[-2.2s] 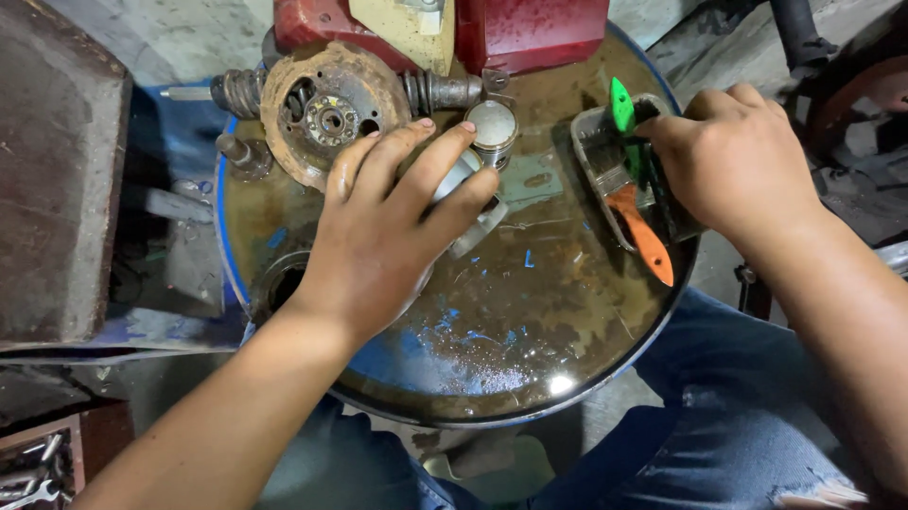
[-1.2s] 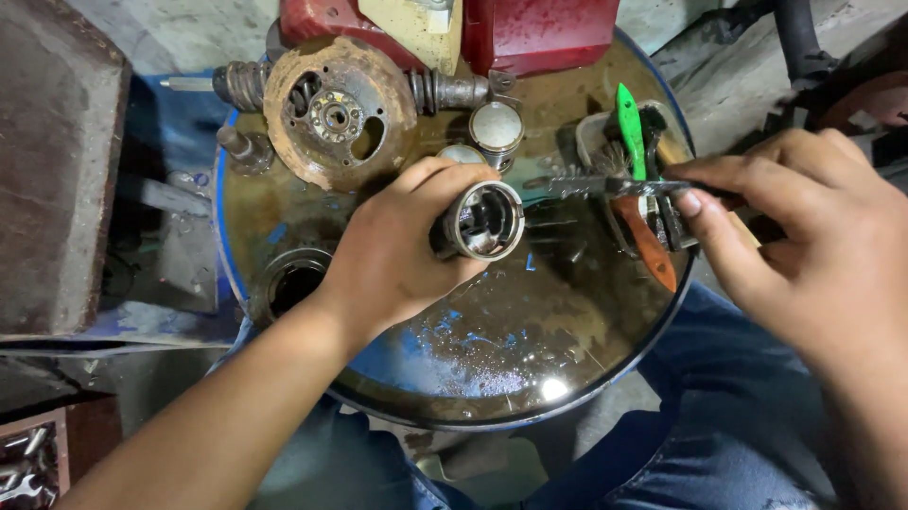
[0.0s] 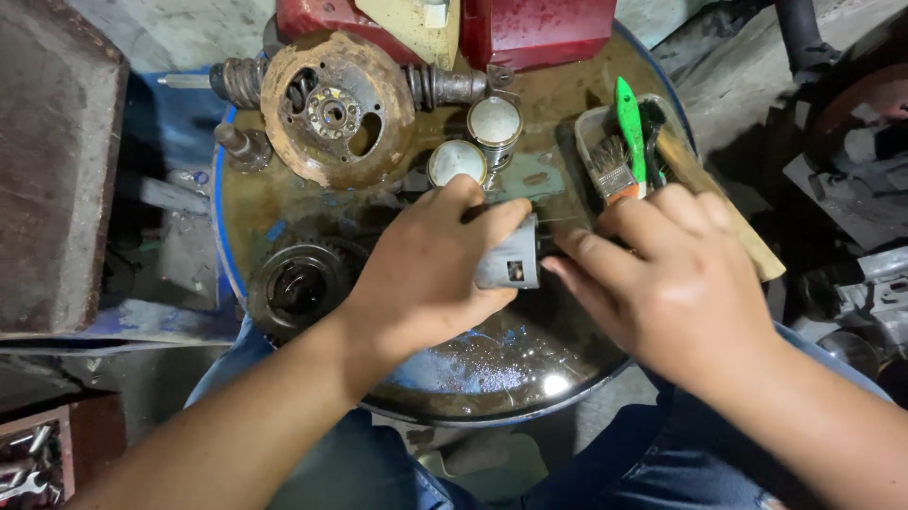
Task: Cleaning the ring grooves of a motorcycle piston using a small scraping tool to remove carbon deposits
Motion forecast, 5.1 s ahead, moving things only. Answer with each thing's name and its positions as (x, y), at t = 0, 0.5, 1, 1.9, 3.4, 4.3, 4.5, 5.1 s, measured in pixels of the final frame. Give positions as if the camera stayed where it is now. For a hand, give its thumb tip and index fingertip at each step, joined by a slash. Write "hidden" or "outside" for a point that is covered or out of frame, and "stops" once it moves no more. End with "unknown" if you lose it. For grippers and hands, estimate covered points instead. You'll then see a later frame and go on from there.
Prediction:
small black wire brush: (550, 246) (549, 248) (554, 246) (546, 259) (550, 249) (541, 265) (546, 251) (541, 274)
left hand: (509, 291)/(522, 209) (504, 297)/(515, 221) (502, 301)/(508, 219) (505, 301)/(520, 244) (501, 300)/(514, 228) (511, 302)/(514, 242) (509, 298)/(511, 224) (515, 309)/(517, 236)
right hand: (549, 260)/(573, 238) (557, 260)/(581, 241) (568, 248)/(586, 232) (554, 263)/(585, 256) (560, 251)/(610, 250) (545, 264)/(588, 261) (557, 253)/(597, 245) (539, 273)/(561, 265)

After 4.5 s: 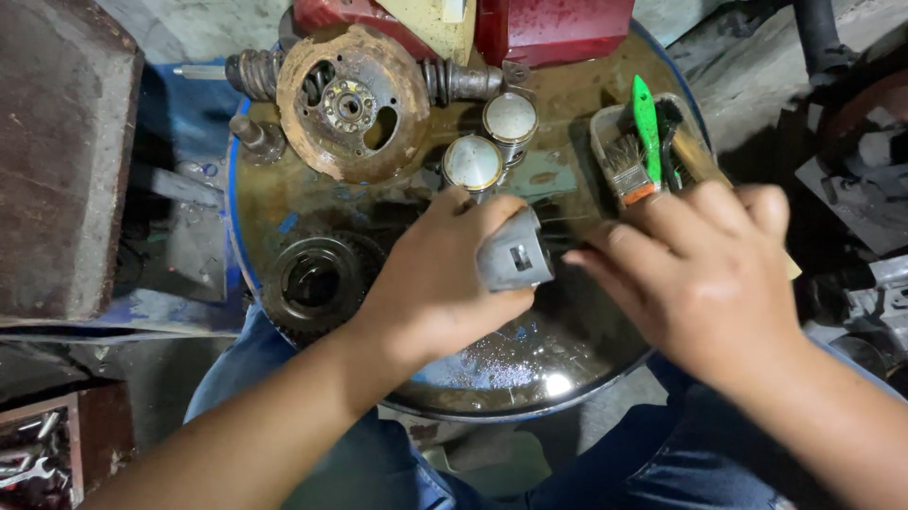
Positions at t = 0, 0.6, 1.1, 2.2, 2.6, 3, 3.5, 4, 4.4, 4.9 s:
gray metal piston with a square port: (512, 254) (518, 268) (512, 263) (517, 274) (520, 272) (524, 271) (524, 264) stops
small black wire brush: (562, 248) (556, 271) (552, 254) (554, 272) (558, 270) (562, 268) (564, 260) (585, 243) (585, 240) (571, 257)
left hand: (523, 295)/(526, 220) (529, 305)/(532, 232) (518, 300)/(530, 230) (522, 305)/(535, 232) (526, 312)/(537, 230) (534, 308)/(542, 228) (536, 306)/(548, 227) (533, 295)/(543, 209) (534, 290)/(542, 205) (534, 297)/(548, 219)
right hand: (573, 250)/(614, 242) (555, 270)/(577, 262) (564, 260)/(596, 248) (556, 267)/(593, 265) (555, 270)/(588, 269) (559, 268)/(596, 268) (565, 262)/(615, 260) (584, 240)/(646, 242) (585, 237)/(645, 237) (574, 256)/(626, 258)

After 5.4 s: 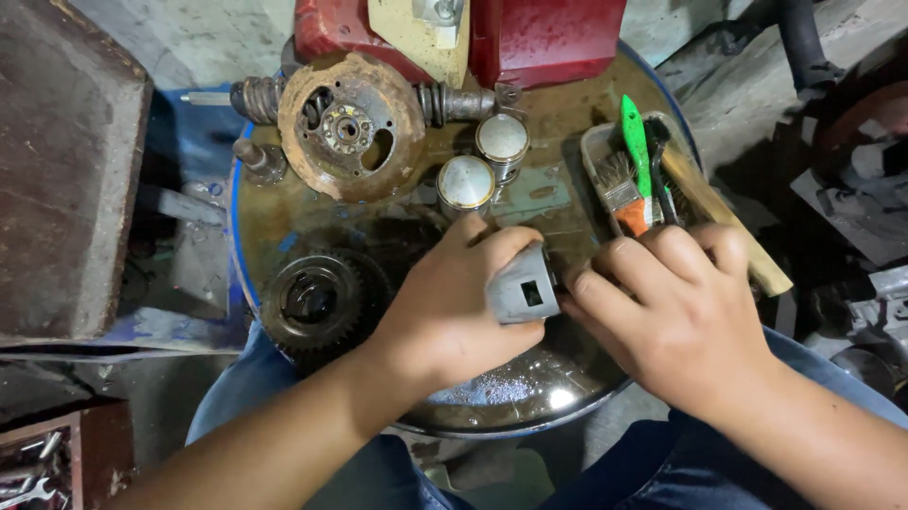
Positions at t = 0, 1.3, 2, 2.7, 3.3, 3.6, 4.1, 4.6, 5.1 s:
small black wire brush: (560, 289) (552, 295) (569, 280) (564, 289) (578, 279) (578, 273) (583, 270) (575, 275) (568, 289)
left hand: (531, 326)/(541, 245) (530, 322)/(538, 271) (532, 321)/(546, 247) (540, 321)/(556, 277) (532, 319)/(552, 247) (528, 325)/(550, 242) (537, 321)/(552, 230) stops
right hand: (565, 284)/(593, 287) (555, 286)/(588, 297) (566, 281)/(621, 283) (562, 287)/(617, 296) (576, 278)/(620, 276) (580, 272)/(616, 265) (584, 271)/(621, 258) (577, 271)/(619, 270) (560, 289)/(607, 289)

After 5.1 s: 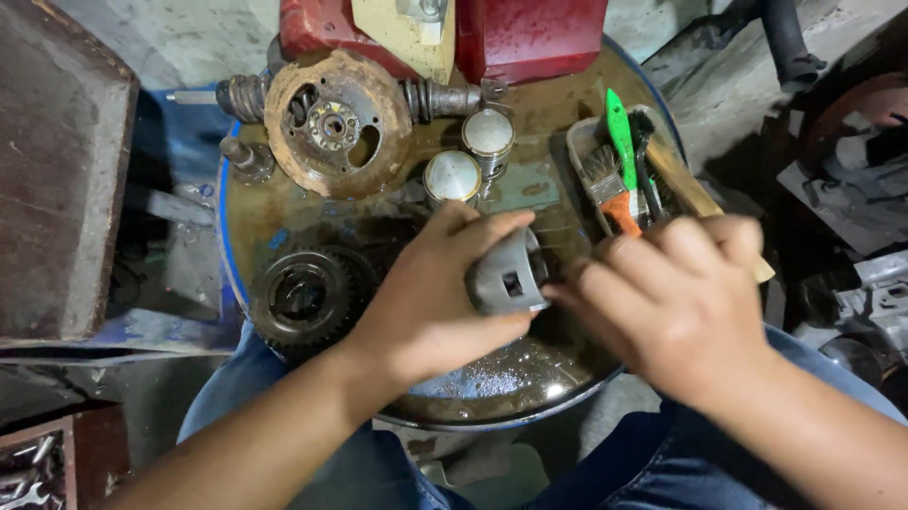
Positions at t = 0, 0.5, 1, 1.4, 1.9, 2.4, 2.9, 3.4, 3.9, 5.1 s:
gray metal piston with a square port: (508, 273) (494, 265) (480, 247) (478, 246) (484, 256) (494, 270) (493, 270) (491, 269) (494, 270) (505, 258)
small black wire brush: (552, 280) (596, 251) (701, 165) (690, 146) (656, 147) (636, 148) (634, 143) (630, 146) (625, 153) (609, 251)
left hand: (521, 314)/(530, 218) (514, 303)/(519, 211) (504, 285)/(506, 208) (508, 296)/(509, 217) (512, 311)/(518, 230) (514, 327)/(530, 239) (514, 328)/(528, 241) (513, 326)/(526, 240) (514, 326)/(526, 236) (508, 291)/(534, 212)
right hand: (545, 281)/(590, 280) (602, 252)/(654, 241) (714, 167)/(738, 169) (709, 160)/(706, 136) (663, 161)/(664, 138) (661, 181)/(634, 147) (667, 169)/(639, 136) (657, 172)/(636, 137) (656, 185)/(625, 148) (632, 248)/(638, 248)

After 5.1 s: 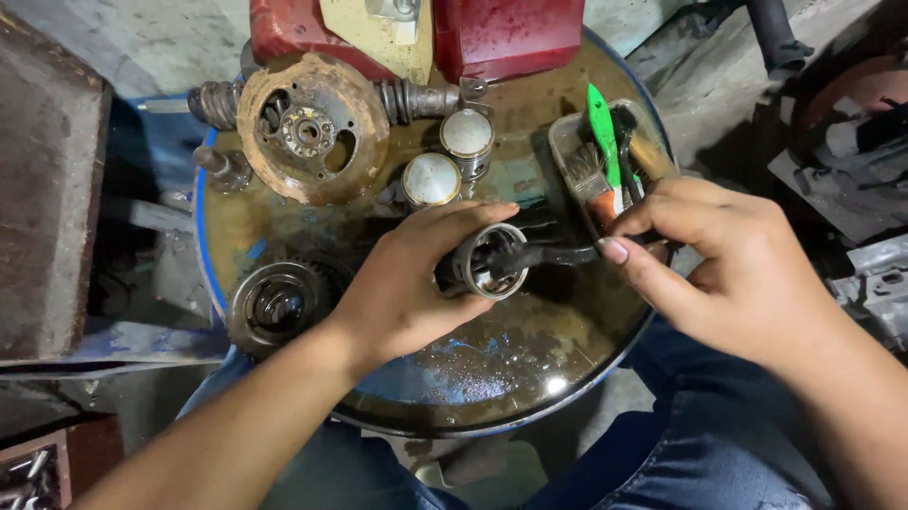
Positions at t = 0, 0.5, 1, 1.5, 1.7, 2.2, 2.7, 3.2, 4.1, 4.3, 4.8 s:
gray metal piston with a square port: (485, 262) (483, 267) (478, 267) (484, 281) (488, 279) (490, 286) (490, 284) (484, 276) (482, 277) (482, 284) (475, 280)
small black wire brush: (590, 252) (569, 257) (559, 248) (530, 261) (533, 266) (530, 271) (538, 266) (550, 249) (542, 259) (530, 271) (541, 261)
left hand: (491, 295)/(513, 215) (490, 297)/(509, 221) (494, 304)/(506, 224) (502, 312)/(513, 235) (513, 318)/(511, 234) (512, 321)/(508, 245) (512, 322)/(506, 243) (508, 308)/(504, 234) (507, 313)/(504, 243) (511, 324)/(500, 242) (504, 312)/(504, 245)
right hand: (613, 249)/(620, 248) (589, 254)/(600, 247) (568, 257)/(584, 239) (530, 274)/(557, 264) (533, 277)/(568, 268) (519, 285)/(564, 281) (534, 280)/(578, 270) (545, 258)/(600, 251) (529, 272)/(590, 265) (518, 283)/(568, 278) (529, 273)/(595, 268)

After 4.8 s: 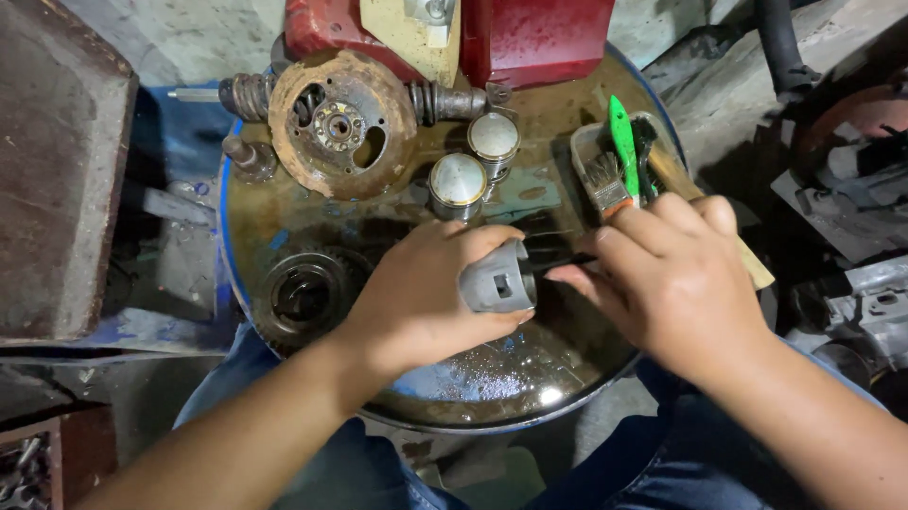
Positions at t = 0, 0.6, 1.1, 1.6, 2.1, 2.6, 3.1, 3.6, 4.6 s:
gray metal piston with a square port: (497, 279) (495, 284) (496, 290) (504, 300) (500, 296) (499, 291) (499, 281) (497, 285) (496, 292)
small black wire brush: (563, 262) (565, 268) (554, 281) (549, 293) (546, 288) (560, 277) (573, 263) (566, 271) (552, 280)
left hand: (525, 311)/(527, 246) (521, 323)/(522, 253) (521, 325)/(520, 248) (528, 334)/(523, 269) (529, 334)/(528, 254) (530, 328)/(520, 244) (531, 317)/(518, 234) (533, 319)/(519, 241) (526, 328)/(517, 243)
right hand: (551, 274)/(616, 271) (550, 277)/(621, 280) (537, 287)/(601, 290) (534, 296)/(592, 303) (531, 294)/(587, 297) (549, 291)/(608, 288) (560, 271)/(628, 275) (552, 284)/(616, 284) (535, 290)/(594, 290)

